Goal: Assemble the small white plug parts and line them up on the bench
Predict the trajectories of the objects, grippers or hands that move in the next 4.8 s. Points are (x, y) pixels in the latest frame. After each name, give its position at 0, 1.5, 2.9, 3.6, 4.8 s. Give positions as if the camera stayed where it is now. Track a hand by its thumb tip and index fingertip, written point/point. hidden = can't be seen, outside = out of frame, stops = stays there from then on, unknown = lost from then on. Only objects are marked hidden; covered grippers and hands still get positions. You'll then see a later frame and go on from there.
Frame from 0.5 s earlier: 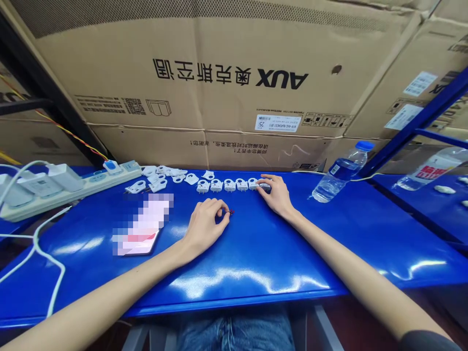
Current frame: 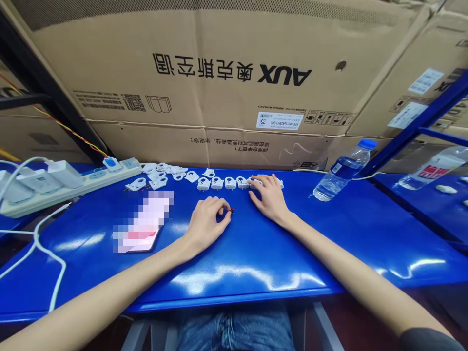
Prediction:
white plug part with ring: (230, 182) (230, 182) (230, 182) (230, 182) (228, 194)
white plug part with ring: (242, 182) (232, 196) (242, 182) stops
left hand: (228, 212)/(229, 213) (226, 202)/(227, 197) (227, 211)/(229, 212) (227, 210)/(228, 214) (222, 201)/(222, 200)
right hand: (251, 191)/(247, 184) (240, 210)/(233, 204) (244, 188)/(243, 182) (236, 190)/(235, 182) (238, 201)/(232, 199)

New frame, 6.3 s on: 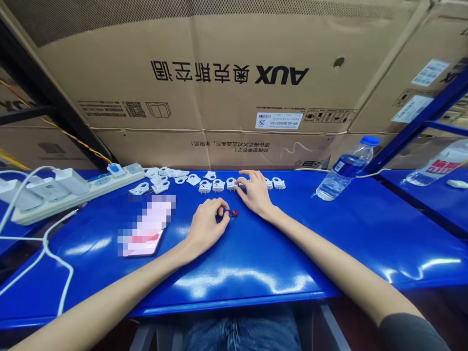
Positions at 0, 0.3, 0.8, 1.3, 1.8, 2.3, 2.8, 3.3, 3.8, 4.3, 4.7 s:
white plug part with ring: (218, 185) (218, 185) (218, 185) (217, 185) (232, 193) (227, 195) (226, 195) (227, 194) (238, 182) (225, 180) (219, 183)
left hand: (225, 212)/(228, 213) (225, 212)/(227, 214) (224, 212)/(227, 214) (223, 212)/(226, 214) (223, 207)/(223, 204) (222, 201)/(221, 200) (221, 201)/(221, 201) (221, 202)/(221, 205) (224, 212)/(226, 214) stops
right hand: (237, 186)/(235, 185) (237, 187)/(235, 186) (234, 188)/(231, 185) (219, 194)/(219, 186) (239, 206)/(235, 199) (237, 206)/(230, 199) (237, 206)/(229, 200) (237, 206)/(230, 199) (242, 195)/(240, 187) (229, 192)/(227, 184) (222, 191)/(222, 185)

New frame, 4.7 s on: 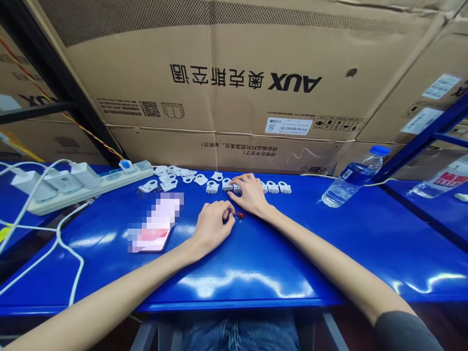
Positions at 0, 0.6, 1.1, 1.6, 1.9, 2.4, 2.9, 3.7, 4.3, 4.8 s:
white plug part with ring: (212, 186) (212, 186) (226, 182) (248, 205) (250, 203) (250, 205) (249, 208) (256, 197) (214, 186) (213, 188)
left hand: (229, 214)/(233, 217) (232, 209)/(235, 213) (229, 207)/(233, 209) (237, 208)/(238, 209) (239, 209)/(239, 212) (239, 210)/(239, 211) (237, 210)/(237, 213) (237, 224)/(237, 225) (234, 218)/(234, 220) (234, 219)/(235, 220)
right hand: (230, 192)/(230, 186) (216, 193)/(217, 186) (231, 189)/(230, 187) (256, 213)/(253, 212) (257, 213)/(254, 210) (257, 212)/(253, 211) (257, 213)/(253, 211) (262, 202)/(259, 199) (216, 186)/(216, 185) (218, 190)/(218, 187)

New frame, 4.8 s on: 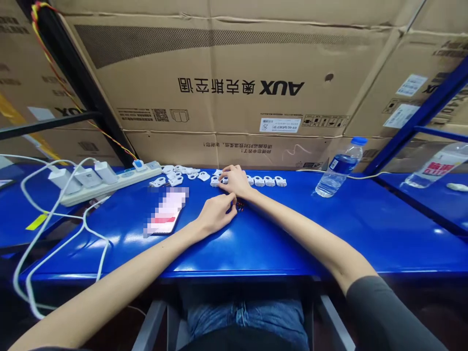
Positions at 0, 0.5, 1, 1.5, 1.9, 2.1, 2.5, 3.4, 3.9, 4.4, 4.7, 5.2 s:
left hand: (233, 205)/(235, 207) (240, 207)/(232, 190) (240, 212)/(229, 193) (242, 232)/(225, 206) (230, 211)/(210, 189) (174, 192)/(197, 173) (185, 206)/(202, 187) (201, 165)/(212, 154) (242, 225)/(233, 194) (245, 209)/(245, 197) (241, 208)/(242, 207) (243, 204)/(245, 204)
right hand: (219, 184)/(219, 181) (252, 209)/(256, 192) (258, 211)/(265, 193) (250, 228)/(263, 206) (275, 203)/(282, 184) (367, 193)/(330, 166) (301, 209)/(274, 189) (352, 138)/(308, 120) (244, 227)/(257, 200) (263, 193)/(267, 168) (279, 194)/(277, 177) (286, 188)/(284, 184)

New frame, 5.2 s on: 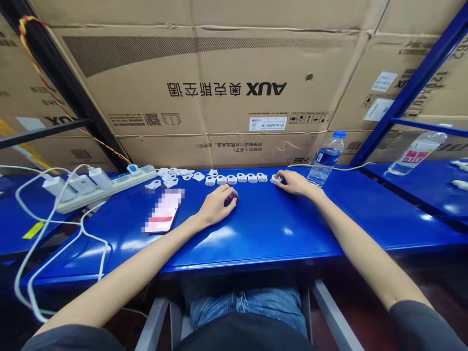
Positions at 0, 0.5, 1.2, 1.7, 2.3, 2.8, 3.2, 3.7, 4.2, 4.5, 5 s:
white plug part with ring: (276, 179) (260, 172) (239, 191) (239, 191) (238, 190) (240, 188) (242, 183) (274, 172) (274, 176) stops
left hand: (236, 199)/(238, 200) (233, 190)/(237, 189) (237, 191)/(237, 192) (236, 190)/(236, 192) (237, 191)/(236, 191) (234, 191)/(237, 189) (232, 191)/(235, 181) (240, 204)/(243, 199) (238, 204)/(239, 204) (239, 205)/(241, 204) (241, 200)/(241, 203)
right hand: (277, 183)/(276, 179) (261, 180)/(260, 173) (245, 199)/(240, 195) (244, 199)/(241, 196) (244, 199)/(241, 196) (245, 197)/(242, 194) (247, 192)/(245, 189) (276, 176)/(276, 173) (279, 178)/(278, 175) stops

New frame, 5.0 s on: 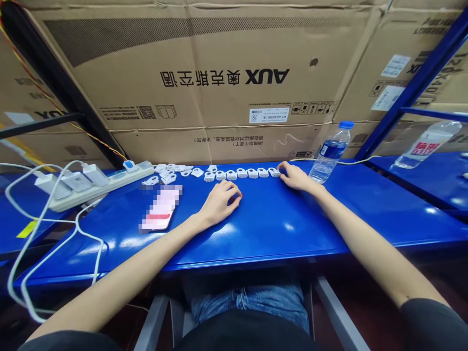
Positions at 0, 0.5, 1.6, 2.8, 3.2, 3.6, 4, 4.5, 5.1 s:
white plug part with ring: (263, 173) (262, 170) (237, 183) (236, 183) (253, 168) (261, 169) (262, 172) (263, 173) hidden
left hand: (240, 197)/(241, 199) (233, 186)/(234, 187) (233, 185)/(233, 185) (233, 183)/(231, 181) (236, 195)/(236, 194) (239, 199)/(238, 198) (235, 200)/(236, 196) (232, 199)/(234, 199) (232, 197)/(234, 198)
right hand: (281, 175)/(277, 169) (264, 177)/(264, 172) (240, 195)/(237, 188) (240, 196)/(239, 187) (255, 177)/(255, 170) (264, 176)/(264, 170) (265, 177)/(265, 172) (261, 178)/(259, 170) (253, 184)/(250, 181)

